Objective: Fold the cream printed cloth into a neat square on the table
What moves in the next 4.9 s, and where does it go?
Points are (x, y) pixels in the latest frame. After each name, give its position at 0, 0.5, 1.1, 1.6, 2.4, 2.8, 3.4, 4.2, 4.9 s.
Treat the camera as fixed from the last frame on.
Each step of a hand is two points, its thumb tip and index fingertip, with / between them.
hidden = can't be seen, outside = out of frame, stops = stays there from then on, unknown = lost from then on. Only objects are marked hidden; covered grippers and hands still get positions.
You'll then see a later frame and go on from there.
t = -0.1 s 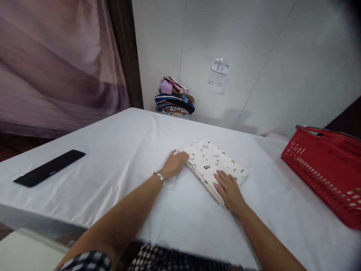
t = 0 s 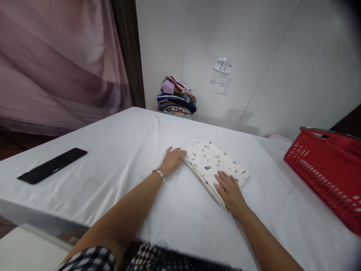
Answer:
left hand: (180, 157)/(188, 156) (182, 151)/(183, 151) (184, 151)/(182, 151) (182, 152)/(181, 151) (189, 161)/(200, 160) (188, 163)/(195, 163) (202, 181)/(204, 183) (203, 182)/(204, 182) (191, 174)/(199, 174)
right hand: (217, 186)/(213, 176) (218, 190)/(212, 182) (214, 196)/(208, 185) (214, 196)/(209, 184) (214, 193)/(208, 183) (214, 193)/(209, 182) (242, 196)/(235, 188) (227, 194)/(220, 186) (246, 196)/(232, 183)

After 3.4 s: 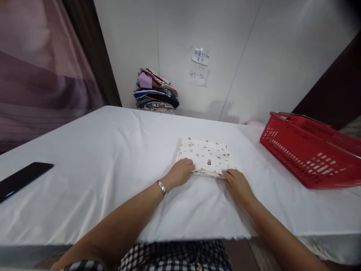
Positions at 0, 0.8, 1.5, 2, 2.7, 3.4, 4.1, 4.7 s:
folded cream printed cloth: (204, 157) (206, 159) (206, 158) (208, 158) (199, 173) (196, 173) (196, 175) (199, 175)
left hand: (192, 172)/(194, 174) (193, 174)/(194, 174) (181, 168)/(189, 167) (179, 158)/(191, 152) (177, 148)/(180, 141) (189, 162)/(187, 152) (189, 170)/(185, 159) (187, 170)/(185, 159)
right hand: (229, 179)/(222, 173) (216, 180)/(209, 174) (232, 179)/(219, 170) (245, 163)/(228, 153) (222, 149)/(218, 144) unknown

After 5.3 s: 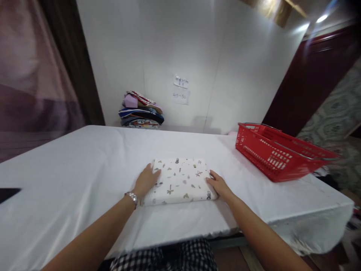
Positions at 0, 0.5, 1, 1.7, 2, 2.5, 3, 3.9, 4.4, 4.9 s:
folded cream printed cloth: (180, 179) (175, 175) (176, 168) (175, 170) (176, 169) (177, 169) (178, 168) (180, 171) (176, 174) (176, 174)
left hand: (159, 170)/(151, 164) (159, 158)/(149, 153) (158, 163)/(153, 159) (146, 172)/(145, 175) (146, 173)/(144, 181) (151, 170)/(151, 168) (164, 169)/(163, 165) (161, 156)/(157, 152) (154, 164)/(149, 162) (154, 156)/(153, 156)
right hand: (207, 178)/(209, 171) (202, 164)/(203, 160) (199, 168)/(201, 159) (191, 185)/(189, 177) (192, 188)/(189, 179) (194, 190)/(193, 179) (192, 174)/(191, 169) (197, 166)/(200, 161) (200, 173)/(201, 164) (195, 164)/(198, 158)

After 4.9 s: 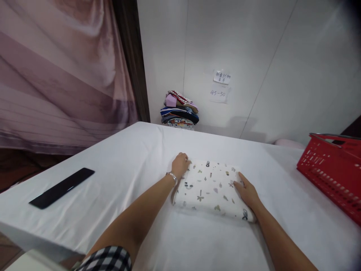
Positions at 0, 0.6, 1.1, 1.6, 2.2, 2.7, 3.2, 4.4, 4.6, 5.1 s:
left hand: (189, 161)/(188, 160) (191, 159)/(191, 155) (204, 173)/(202, 163) (205, 176)/(202, 165) (203, 183)/(202, 172) (189, 190)/(184, 177) (184, 195)/(177, 194) (191, 201)/(192, 188) (200, 204)/(200, 188) (201, 207)/(203, 191)
right hand: (236, 181)/(239, 172) (236, 182)/(238, 174) (234, 182)/(235, 172) (225, 188)/(224, 180) (227, 200)/(222, 193) (241, 202)/(241, 192) (244, 210)/(248, 198) (237, 217)/(234, 202) (236, 219)/(232, 202) (233, 220)/(226, 203)

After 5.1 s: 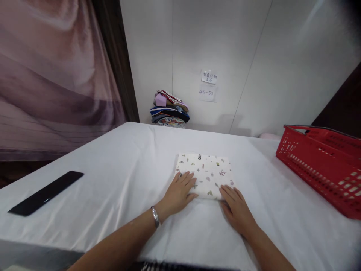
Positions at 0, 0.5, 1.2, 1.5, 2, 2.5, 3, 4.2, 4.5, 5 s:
left hand: (196, 195)/(196, 181) (193, 191)/(194, 180) (194, 170)/(190, 161) (189, 157)/(189, 156) (184, 153)/(185, 154) (191, 155)/(190, 152) (196, 165)/(193, 157) (195, 167)/(191, 158) (183, 176)/(178, 167) (182, 181)/(177, 172)
right hand: (224, 203)/(218, 190) (226, 202)/(218, 189) (226, 203)/(218, 189) (226, 203)/(218, 189) (225, 202)/(218, 189) (226, 202)/(218, 189) (217, 177)/(216, 166) (218, 182)/(218, 175) (226, 199)/(226, 183) (228, 197)/(228, 183)

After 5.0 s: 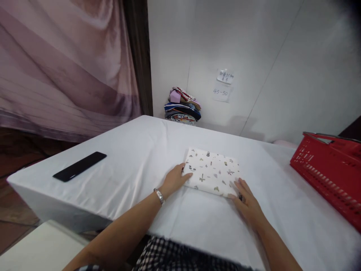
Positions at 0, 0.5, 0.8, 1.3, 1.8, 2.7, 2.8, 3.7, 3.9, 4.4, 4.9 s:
left hand: (190, 173)/(186, 165) (189, 171)/(183, 172) (188, 173)/(181, 178) (186, 170)/(179, 177) (181, 180)/(176, 180) (183, 178)/(177, 178) (183, 178)/(177, 179) (196, 187)/(188, 189) (194, 186)/(187, 189) (198, 168)/(190, 173) (197, 161)/(190, 166)
right hand: (233, 195)/(234, 182) (238, 192)/(243, 183) (237, 192)/(240, 184) (235, 195)/(237, 186) (236, 195)/(238, 187) (236, 195)/(238, 186) (236, 195)/(238, 186) (247, 184)/(250, 177) (246, 185)/(249, 177) (198, 177)/(196, 172) (193, 180)/(193, 172)

